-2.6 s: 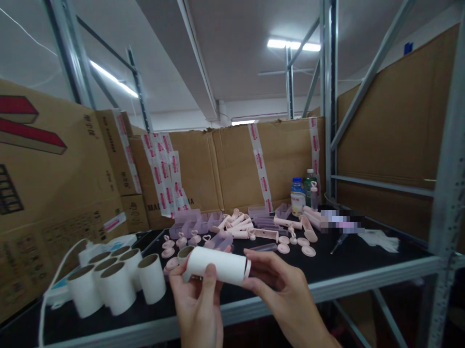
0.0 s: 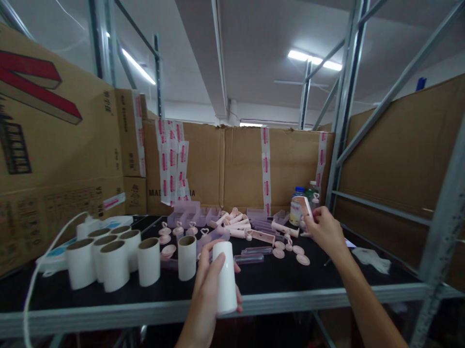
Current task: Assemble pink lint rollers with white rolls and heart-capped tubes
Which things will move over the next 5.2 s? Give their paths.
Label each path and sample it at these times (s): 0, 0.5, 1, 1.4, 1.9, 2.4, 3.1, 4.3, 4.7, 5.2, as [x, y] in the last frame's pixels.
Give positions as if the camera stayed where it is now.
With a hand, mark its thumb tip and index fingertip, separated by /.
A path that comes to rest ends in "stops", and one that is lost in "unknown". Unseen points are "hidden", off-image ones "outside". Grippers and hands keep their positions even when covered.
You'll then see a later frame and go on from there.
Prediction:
white adhesive roll: [225, 278] [229, 278] [240, 287] [243, 292] [245, 289] [247, 289] [243, 288] [253, 291] [248, 291] [239, 292]
round pink end cap: [227, 313] [236, 309] hidden hidden hidden hidden hidden hidden hidden hidden
pink roller frame: [306, 212] [252, 279] [255, 278] [257, 282] [262, 277] [266, 279] [262, 279] [274, 281] [269, 280] [261, 313]
left hand: [227, 253]/[224, 245] [223, 253]/[220, 250] [238, 259]/[233, 252] [240, 262]/[237, 253] [255, 270]/[252, 259] [255, 277]/[252, 259] [251, 273]/[249, 257] [267, 274]/[259, 261] [261, 278]/[255, 260] [254, 288]/[256, 270]
right hand: [305, 218]/[309, 218] [253, 263]/[245, 278] [256, 264]/[246, 275] [254, 263]/[247, 259] [262, 263]/[254, 260] [265, 262]/[255, 267] [262, 262]/[253, 260] [268, 262]/[259, 266] [265, 259]/[256, 265] [258, 272]/[249, 276]

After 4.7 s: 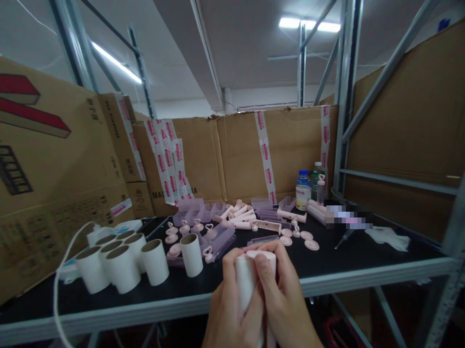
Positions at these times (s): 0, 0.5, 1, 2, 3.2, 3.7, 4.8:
white adhesive roll: [246, 289] [236, 291] [237, 298] [231, 279] [212, 272] [210, 281] [214, 279]
pink roller frame: [265, 277] [256, 315] [255, 317] [248, 281] [228, 270] [228, 278] [231, 278]
clear purple handle tube: hidden hidden hidden hidden [253, 256] [262, 265] [260, 269]
left hand: [258, 274]/[253, 255] [251, 285]/[253, 266] [252, 292]/[256, 272] [240, 255]/[231, 248] [222, 253]/[226, 251] [224, 258]/[220, 254] [230, 256]/[232, 259]
right hand: [261, 255]/[254, 260] [254, 268]/[246, 273] [253, 268]/[248, 280] [296, 234]/[274, 229] [262, 260]/[260, 255] [272, 265]/[266, 261] [266, 271]/[262, 265]

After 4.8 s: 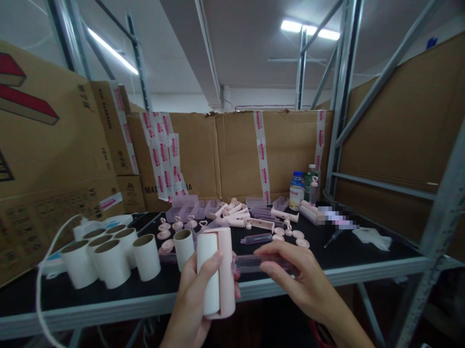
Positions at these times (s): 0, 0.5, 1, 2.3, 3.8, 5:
white adhesive roll: [209, 274] [255, 337] hidden [194, 298] [185, 306] [223, 314]
pink roller frame: [226, 273] [230, 294] [235, 318] [206, 282] [196, 285] [222, 290]
clear purple handle tube: [254, 264] [256, 283] [227, 257] [247, 278] [244, 272] [203, 261]
pink heart cap: [288, 229] [288, 229] [287, 229] [254, 266] [250, 257] [189, 227]
left hand: [226, 251]/[227, 254] [256, 287]/[259, 261] [243, 260]/[242, 269] [252, 280]/[254, 286] [246, 272]/[243, 264] [217, 248]/[208, 247]
right hand: [260, 266]/[256, 261] [255, 265]/[263, 265] [292, 227]/[293, 225] [254, 260]/[262, 274] [250, 253]/[256, 271] [279, 195]/[279, 190]

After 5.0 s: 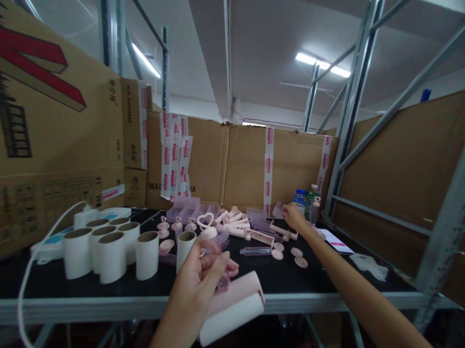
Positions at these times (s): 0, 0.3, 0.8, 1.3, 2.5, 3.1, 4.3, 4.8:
white adhesive roll: [232, 320] [224, 299] [218, 291] [215, 282] [244, 313] [262, 333] [305, 244] [301, 239]
pink roller frame: [232, 295] [220, 278] [212, 272] [201, 272] [232, 290] [255, 305] [311, 240] [308, 235]
clear purple handle tube: [216, 263] [193, 253] [186, 249] [172, 251] [203, 264] [241, 269] [316, 223] [312, 218]
pink heart cap: [207, 227] [170, 222] [158, 220] [134, 230] [173, 244] [226, 235] [320, 207] [315, 205]
translucent purple cover: [280, 211] [260, 235] [255, 268] [270, 285] [248, 310] [265, 330] [304, 246] [300, 241]
left hand: [231, 251]/[219, 251] [207, 239]/[199, 243] [197, 238]/[188, 241] [178, 238]/[173, 240] [212, 249]/[206, 255] [243, 258]/[235, 247] [217, 251]/[216, 244] [194, 241]/[190, 236]
right hand: [285, 209]/[286, 205] [278, 236]/[277, 242] [274, 271]/[270, 250] [279, 264]/[274, 251] [253, 280]/[253, 258] [272, 324]/[260, 277] [311, 248]/[317, 236] [311, 245]/[314, 239]

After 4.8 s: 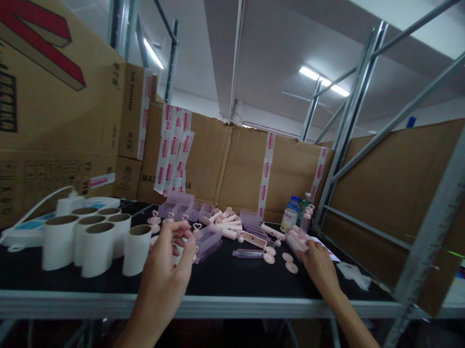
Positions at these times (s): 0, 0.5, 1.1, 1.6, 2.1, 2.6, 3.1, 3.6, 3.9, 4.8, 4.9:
white adhesive roll: [179, 247] [179, 247] [179, 247] [179, 247] [179, 247] [182, 249] [182, 242] [238, 267] [251, 278] [230, 241] [230, 239]
round pink end cap: [269, 258] [269, 258] [269, 258] [269, 258] [269, 258] [269, 258] [263, 280] [269, 263] [251, 278] [187, 232] [187, 232]
round pink end cap: [291, 267] [291, 267] [291, 267] [291, 267] [291, 267] [291, 267] [291, 267] [291, 267] [291, 267] [264, 282] [252, 289]
left hand: [193, 236]/[189, 231] [182, 235]/[173, 220] [184, 242]/[176, 224] [184, 242]/[177, 226] [185, 244]/[174, 231] [186, 244]/[178, 235] [184, 226]/[185, 224] [242, 269]/[242, 250] [252, 289]/[252, 250] [205, 232]/[195, 232] [208, 233]/[194, 235]
right hand: [303, 251]/[305, 246] [304, 245]/[306, 241] [267, 225]/[270, 221] [265, 220]/[268, 216] [305, 246]/[307, 257] [291, 249]/[289, 252] [263, 301]/[260, 278] [274, 260]/[266, 252] [252, 270]/[236, 274] [267, 301]/[265, 290] [260, 299]/[257, 299]

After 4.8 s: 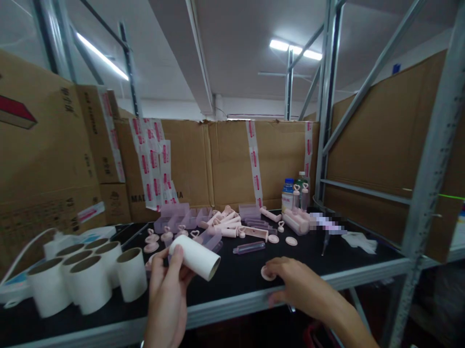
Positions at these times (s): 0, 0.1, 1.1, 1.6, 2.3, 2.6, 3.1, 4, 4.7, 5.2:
white adhesive roll: [195, 257] [196, 256] [225, 266] [226, 286] [224, 281] [206, 275] [200, 275] [217, 282] [230, 292] [236, 295]
round pink end cap: [173, 248] [174, 248] [203, 257] hidden hidden hidden hidden hidden hidden hidden
round pink end cap: [267, 274] [257, 284] [245, 275] [224, 327] [223, 319] [204, 309] [203, 309] [228, 312] hidden hidden
pink roller frame: [256, 232] [256, 232] [256, 232] [256, 232] [256, 232] [256, 232] [251, 235] [242, 275] [252, 280] [259, 303]
left hand: [187, 246]/[180, 247] [190, 246]/[180, 251] [219, 255]/[210, 258] [228, 258]/[223, 247] [226, 260]/[217, 243] [205, 254]/[202, 240] [198, 256]/[195, 241] [206, 267]/[203, 256] [219, 272]/[210, 257] [252, 281]/[233, 250]
right hand: [271, 294]/[267, 283] [263, 293]/[259, 295] [249, 272]/[241, 251] outside/[244, 243] [231, 301]/[242, 236] [250, 228]/[254, 227] [246, 232]/[252, 229] [240, 261]/[233, 277] [252, 266]/[239, 273] [258, 252]/[251, 268]

